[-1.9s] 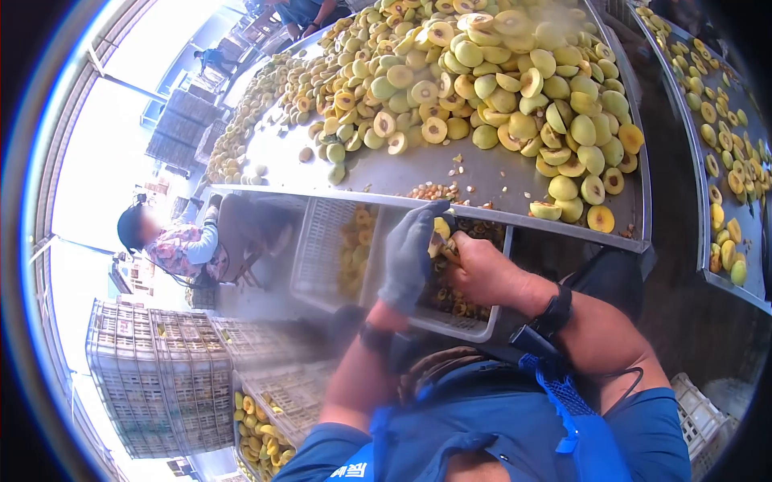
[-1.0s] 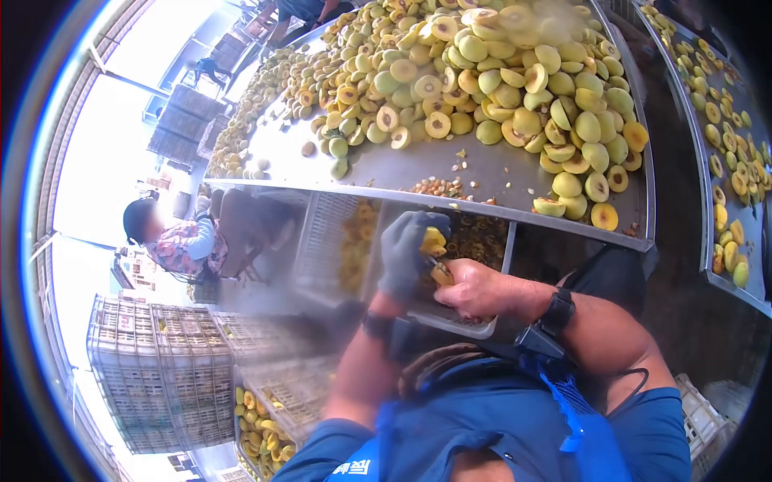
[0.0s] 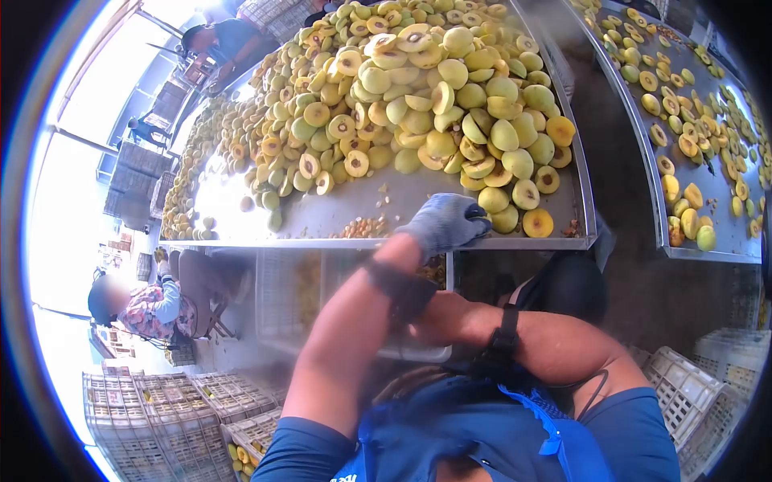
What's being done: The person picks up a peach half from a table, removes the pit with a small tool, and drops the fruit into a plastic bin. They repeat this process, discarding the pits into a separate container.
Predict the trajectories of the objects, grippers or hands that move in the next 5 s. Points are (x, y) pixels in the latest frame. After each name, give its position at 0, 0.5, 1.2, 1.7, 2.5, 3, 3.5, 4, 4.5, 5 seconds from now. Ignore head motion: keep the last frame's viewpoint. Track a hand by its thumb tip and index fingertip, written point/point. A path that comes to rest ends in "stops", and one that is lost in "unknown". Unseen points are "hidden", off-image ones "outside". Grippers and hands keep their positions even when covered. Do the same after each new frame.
small pitting tool with wooden handle: (389, 283) (395, 264) (380, 291) (382, 295) (373, 315) (386, 299) (377, 295) (378, 280) (378, 262) (374, 275)
yellow-green peach half: (479, 224) (360, 271) (365, 277) (372, 285) (341, 283) hidden hidden hidden hidden hidden
yellow peach half: hidden hidden hidden hidden hidden hidden (385, 35) (361, 158) (352, 243) (354, 261)
left hand: (487, 228)/(477, 219) (338, 269)/(355, 249) (348, 272)/(355, 254) (357, 269)/(361, 253) (331, 271)/(339, 252) (276, 223)/(267, 212) (388, 32)/(374, 25) (364, 162)/(361, 148) (353, 251)/(348, 237) (357, 269)/(347, 259)
right hand: (409, 323)/(402, 313) (389, 278)/(393, 266) (375, 307)/(381, 296) (368, 317)/(367, 308) (370, 338)/(381, 339) (394, 332)/(400, 327) (386, 311)/(392, 298) (390, 294)/(392, 283) (372, 274)/(375, 261) (366, 278)/(373, 268)

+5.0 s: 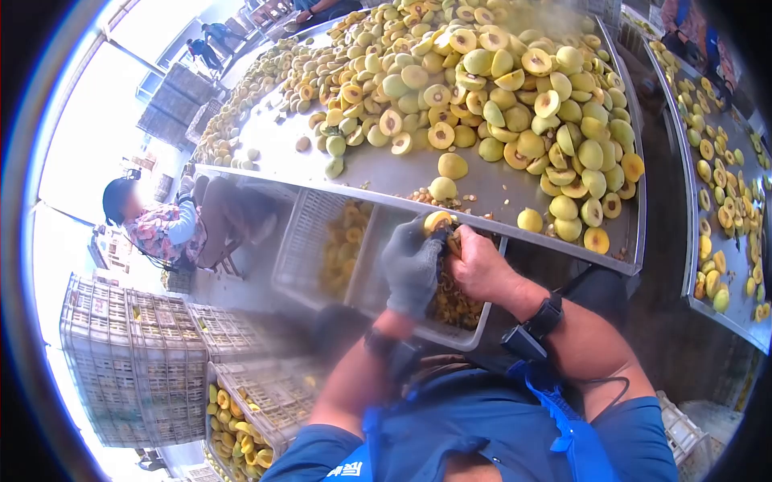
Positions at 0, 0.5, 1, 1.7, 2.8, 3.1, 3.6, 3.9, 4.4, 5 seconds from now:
small pitting tool with wooden handle: (454, 242) (456, 239) (495, 201) (499, 189) (431, 245) (429, 251) (424, 255) (422, 263) (414, 274) (428, 278)
yellow peach half: (439, 223) (448, 216) (479, 205) (493, 208) (408, 239) (414, 243) (406, 245) (413, 247) (412, 256) (360, 240)
left hand: (441, 231)/(432, 218) (431, 225)/(440, 207) (470, 213)/(474, 199) (459, 215)/(457, 198) (396, 218)/(421, 222) (408, 231)/(415, 224) (393, 222)/(413, 225) (400, 222)/(416, 231) (407, 234)/(421, 245) (343, 218)/(356, 220)
right hand: (447, 242)/(453, 236) (455, 248)/(463, 238) (488, 207)/(495, 201) (492, 205)/(502, 195) (433, 254)/(438, 242) (433, 257)/(439, 247) (426, 262)/(433, 253) (424, 272)/(431, 262) (410, 303)/(415, 305) (421, 294)/(426, 295)

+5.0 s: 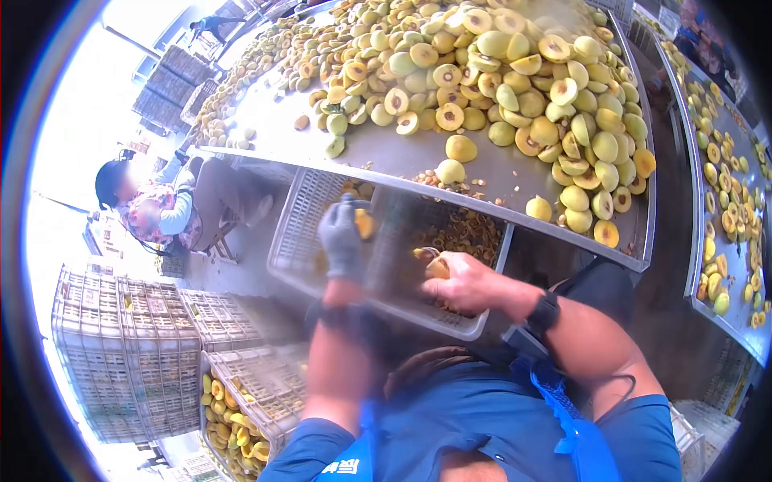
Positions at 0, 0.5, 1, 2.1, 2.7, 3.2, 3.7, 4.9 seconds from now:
small pitting tool with wooden handle: (437, 266) (470, 225) (483, 211) (466, 225) (461, 237) (462, 279) (454, 253) (487, 212)
pale yellow-green peach half: (450, 172) (454, 168) (447, 192) (445, 207) (451, 216) (455, 237) hidden hidden
yellow peach half: (461, 148) (461, 148) (461, 148) (461, 148) (461, 148) (461, 148) (461, 148) (449, 201)
left hand: (345, 199)/(359, 203) (466, 179)/(452, 153) (464, 197)/(463, 168) (452, 189)/(462, 182) (448, 196)/(459, 193) (461, 210)/(474, 218) (366, 176)/(353, 163) (435, 199)/(452, 170)
right hand: (429, 283)/(434, 283) (460, 233)/(468, 227) (470, 218)/(474, 209) (459, 224)/(450, 232) (452, 240)/(446, 249) (448, 256)/(455, 285) (440, 259)/(453, 278) (480, 208)/(479, 231)

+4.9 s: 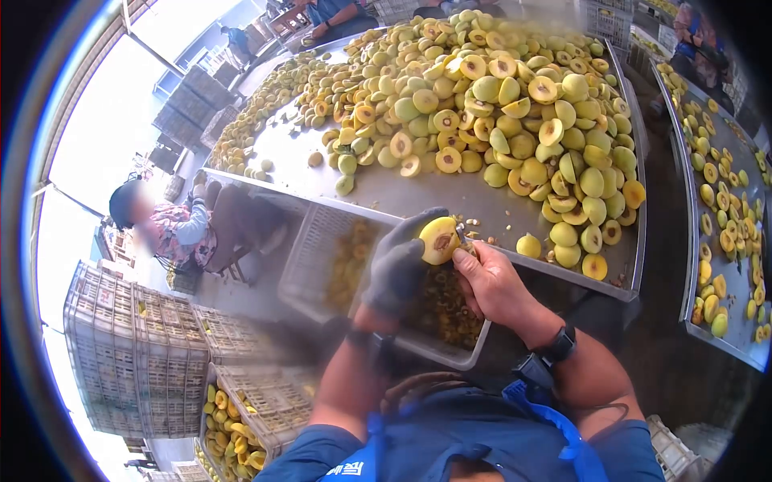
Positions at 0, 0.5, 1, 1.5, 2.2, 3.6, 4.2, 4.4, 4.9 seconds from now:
small pitting tool with wooden handle: (466, 251) (453, 257) (443, 275) (441, 282) (439, 284) (457, 281) (571, 208) (518, 234) (463, 268)
yellow peach half: (439, 240) (444, 240) (438, 255) (437, 264) (437, 261) hidden hidden hidden hidden
small yellow peach half: (528, 247) (528, 247) (528, 247) (528, 247) (528, 247) (528, 247) (502, 221) (468, 236) (446, 259)
left hand: (419, 240)/(438, 213) (441, 251)/(444, 221) (428, 233)/(441, 231) (424, 248)/(434, 245) (427, 251)/(437, 243) (371, 218)/(365, 206) (498, 208)/(504, 206) (477, 235)/(479, 218) (434, 244)/(452, 235)
right hand: (458, 247)/(458, 267) (447, 259)/(443, 265) (437, 274)/(440, 293) (434, 290)/(427, 304) (428, 288)/(433, 302) (447, 295)/(456, 292) (561, 205)/(549, 219) (513, 231)/(504, 252) (455, 268)/(459, 287)

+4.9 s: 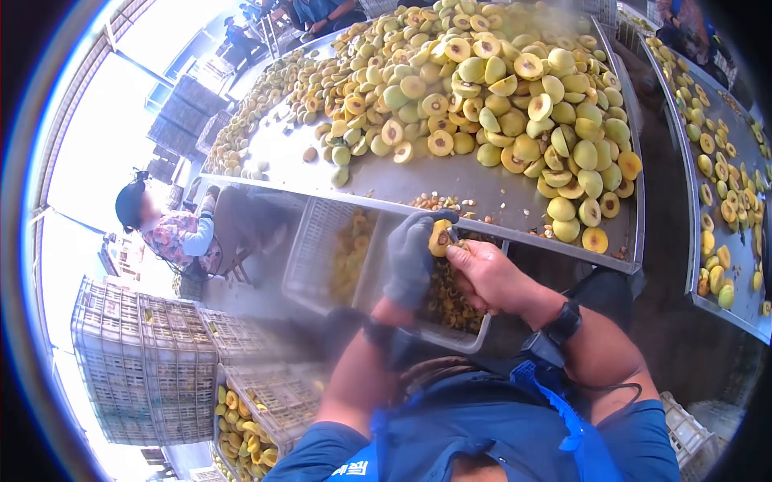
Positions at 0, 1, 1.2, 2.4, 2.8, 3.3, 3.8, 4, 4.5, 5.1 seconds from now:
small pitting tool with wooden handle: (457, 245) (456, 245) (452, 247) (448, 291) (441, 273) (430, 264) (445, 231) (453, 220) (449, 237) (441, 279)
small yellow peach half: (440, 237) (434, 235) (439, 234) (437, 251) (389, 245) hidden hidden hidden hidden hidden
large yellow peach half: (392, 133) (392, 133) (392, 133) (392, 133) (392, 133) (392, 133) (403, 161) (423, 191) (436, 217) (432, 235)
left hand: (427, 223)/(445, 214) (420, 218)/(430, 215) (425, 221)/(434, 215) (427, 223)/(447, 227) (373, 226)/(392, 225) (386, 135)/(374, 122) (405, 156)/(403, 147) (424, 194)/(421, 173) (431, 227)/(426, 202) (413, 214)/(439, 210)
right hand: (449, 245)/(454, 265) (446, 248)/(443, 257) (444, 248)/(439, 265) (435, 268)/(439, 298) (430, 277)/(444, 296) (421, 269)/(433, 278) (435, 236)/(447, 247) (442, 223)/(450, 233) (440, 243)/(431, 247) (427, 262)/(435, 287)

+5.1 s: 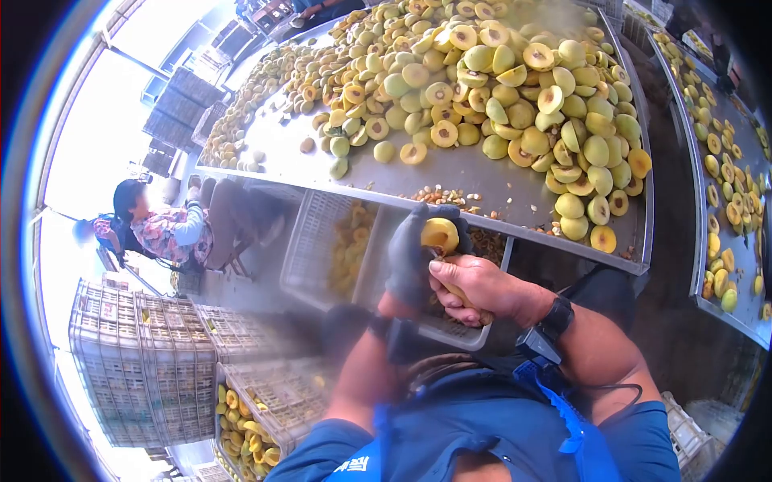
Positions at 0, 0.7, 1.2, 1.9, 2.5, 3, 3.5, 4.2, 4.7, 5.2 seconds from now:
small pitting tool with wooden handle: (449, 282) (432, 260) (462, 209) (458, 240) (450, 279) (437, 271) (426, 268) (458, 218) (471, 219) (455, 243)
yellow peach half: (413, 153) (413, 153) (444, 178) (444, 223) (438, 242) (402, 240) hidden hidden hidden hidden
pale green peach half: (384, 152) (384, 152) (384, 152) (384, 152) (384, 152) (384, 152) (384, 152) (431, 209) (442, 226) (434, 228)
left hand: (419, 212)/(447, 208) (406, 154)/(393, 148) (441, 187)/(441, 167) (440, 231)/(442, 206) (424, 217)/(435, 221) (399, 226)/(404, 215) (366, 165)/(350, 154) (417, 204)/(438, 185) (434, 224)/(447, 205) (421, 221)/(437, 200)
right hand: (434, 264)/(442, 290) (420, 265)/(432, 273) (455, 217)/(467, 217) (448, 251)/(447, 243) (436, 257)/(442, 284) (432, 273)/(443, 293) (417, 276)/(429, 282) (448, 221)/(449, 230) (456, 229)/(453, 224) (451, 258)/(445, 252)

